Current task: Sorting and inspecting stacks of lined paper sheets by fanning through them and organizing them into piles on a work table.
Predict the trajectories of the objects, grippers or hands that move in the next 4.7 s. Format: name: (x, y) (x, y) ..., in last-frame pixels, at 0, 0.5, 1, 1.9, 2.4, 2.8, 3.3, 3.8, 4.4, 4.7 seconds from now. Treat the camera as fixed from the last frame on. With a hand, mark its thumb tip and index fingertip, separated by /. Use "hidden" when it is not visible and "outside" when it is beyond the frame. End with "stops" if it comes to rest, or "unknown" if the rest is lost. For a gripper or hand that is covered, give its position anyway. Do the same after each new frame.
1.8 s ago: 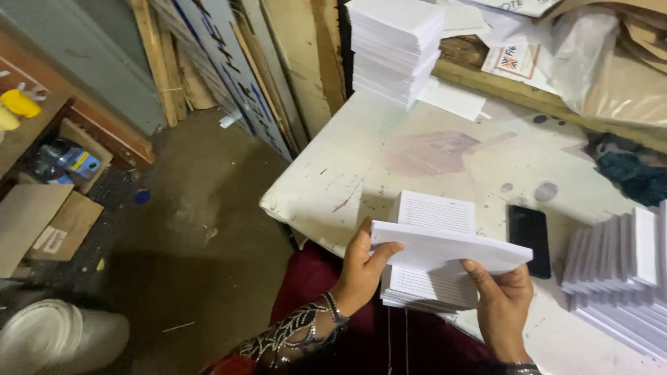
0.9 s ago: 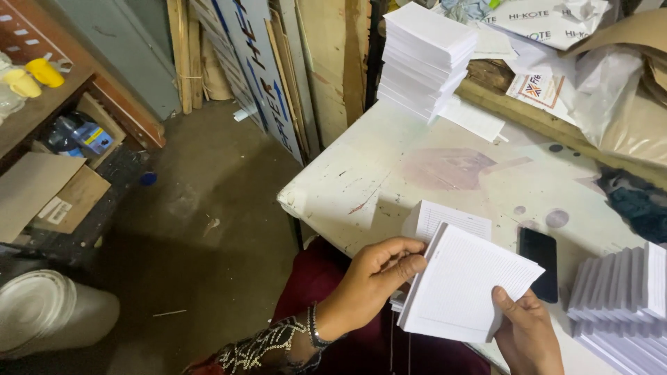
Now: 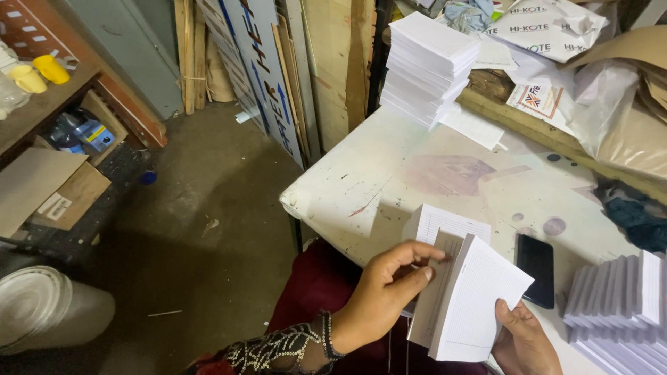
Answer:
bundle of lined sheets: (474, 298) (476, 290) (478, 291) (424, 301) (399, 250) (343, 188) (352, 195) stops
left hand: (430, 272)/(444, 258) (442, 293)/(434, 278) (429, 273)/(425, 272) (389, 263)/(397, 239) (373, 266)/(371, 245) (323, 196)/(321, 183) (336, 192)/(322, 173) (479, 246)/(489, 237) (475, 253)/(483, 248) (475, 253)/(483, 248)
right hand: (498, 301)/(486, 280) (504, 303)/(502, 284) (528, 314)/(517, 297) (468, 331)/(463, 312) (423, 288)/(425, 274) (480, 301)/(484, 297) (471, 322)/(491, 305) (475, 324)/(487, 307) (474, 321)/(488, 308) (482, 322)/(487, 326)

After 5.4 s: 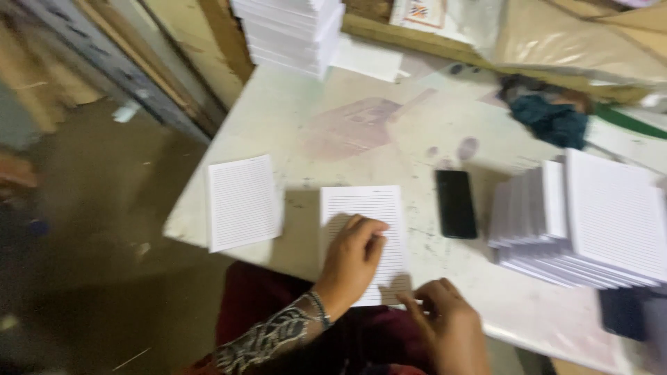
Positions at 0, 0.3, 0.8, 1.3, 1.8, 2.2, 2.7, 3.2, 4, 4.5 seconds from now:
lined paper sheet: (367, 245) (367, 245) (367, 245) (367, 245) (367, 245) (370, 251) (369, 247) (348, 246) (320, 270) (320, 269)
thick bundle of lined sheets: (617, 214) (617, 214) (617, 214) (617, 214) (611, 212) (606, 210) (594, 208) (583, 206) (414, 250) (414, 250)
left hand: (379, 238)/(385, 230) (387, 245)/(391, 230) (336, 218)/(332, 186) (336, 218)/(331, 182) (338, 223)/(335, 185) (342, 218)/(332, 193) (341, 220)/(336, 218) (312, 218)/(310, 221) (284, 249)/(288, 244) (285, 251)/(288, 244)
right hand: (404, 297)/(416, 306) (409, 298)/(420, 311) (417, 299)/(430, 299) (651, 250)/outside (642, 235)/(662, 256) (638, 239)/outside unknown

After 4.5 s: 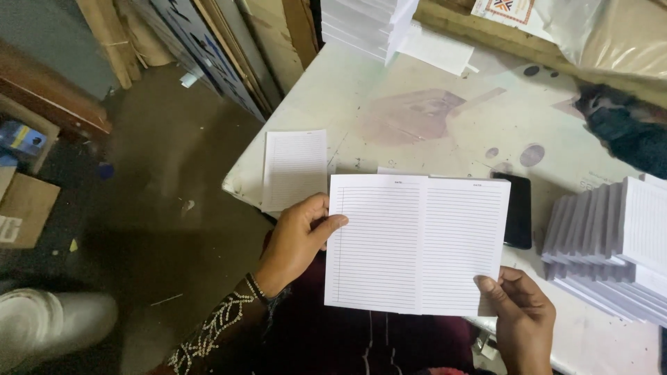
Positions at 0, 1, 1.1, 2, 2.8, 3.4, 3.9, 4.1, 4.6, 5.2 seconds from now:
left hand: (345, 219)/(348, 213) (344, 218)/(343, 215) (346, 218)/(347, 211) (344, 219)/(345, 213) (343, 220)/(339, 223) stops

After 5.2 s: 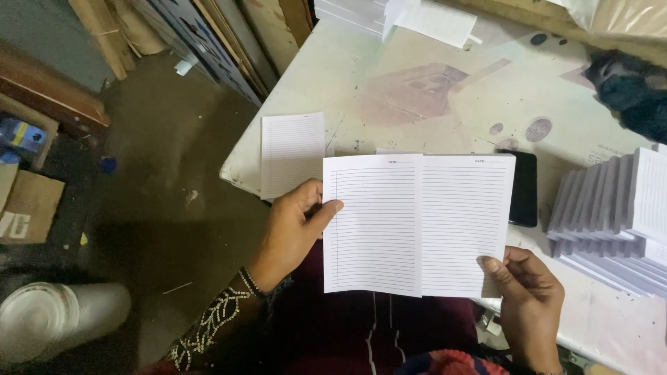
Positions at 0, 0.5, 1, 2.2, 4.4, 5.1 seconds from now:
lined paper sheet: (372, 224) (373, 224) (373, 226) (350, 208) hidden hidden
thick bundle of lined sheets: (466, 226) (466, 226) (459, 226) outside outside outside
left hand: (338, 204)/(336, 205) (339, 203)/(336, 206) (338, 204)/(340, 200) (318, 196)/(321, 192) unknown
right hand: (486, 262)/(490, 252) (487, 261)/(492, 252) (489, 262)/(496, 253) outside outside outside

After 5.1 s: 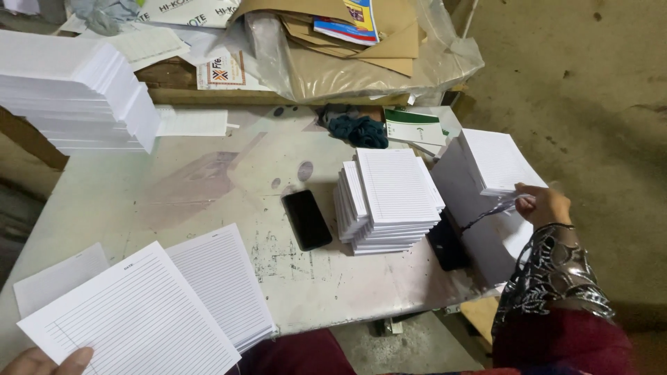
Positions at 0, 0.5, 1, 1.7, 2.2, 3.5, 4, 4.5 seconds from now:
lined paper sheet: hidden (137, 326) (133, 339) outside (130, 369) stops
thick bundle of lined sheets: (501, 161) (502, 168) (510, 191) (244, 293) (244, 294) (247, 292) (243, 295) (243, 296)
right hand: (518, 190)/(518, 189) (521, 187)/(521, 193) (520, 237)/(520, 240) (277, 327)/(279, 305) (276, 328)/(279, 305) (285, 329)/(284, 308) (280, 329)/(278, 306) (280, 329)/(279, 306)

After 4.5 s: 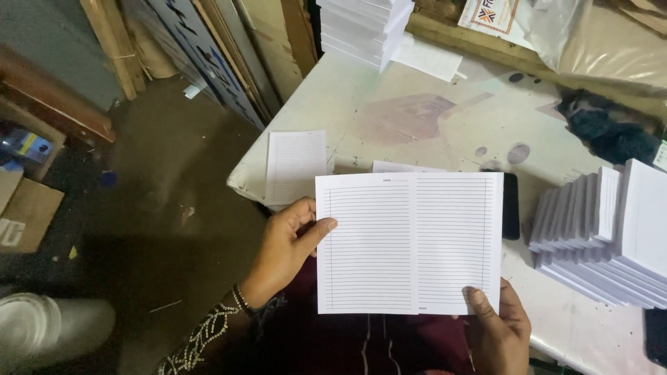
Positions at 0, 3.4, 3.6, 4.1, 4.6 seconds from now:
lined paper sheet: (367, 244) (347, 216) (387, 216) (411, 216) (409, 215)
left hand: (333, 222)/(337, 216) (313, 197)/(315, 193) (355, 193)/(355, 192) (374, 195)/(365, 166) (374, 227)/(374, 194)
right hand: (474, 292)/(474, 271) (523, 293)/(526, 278) (454, 265)/(457, 247) (442, 264)/(450, 239) (439, 258)/(450, 237)

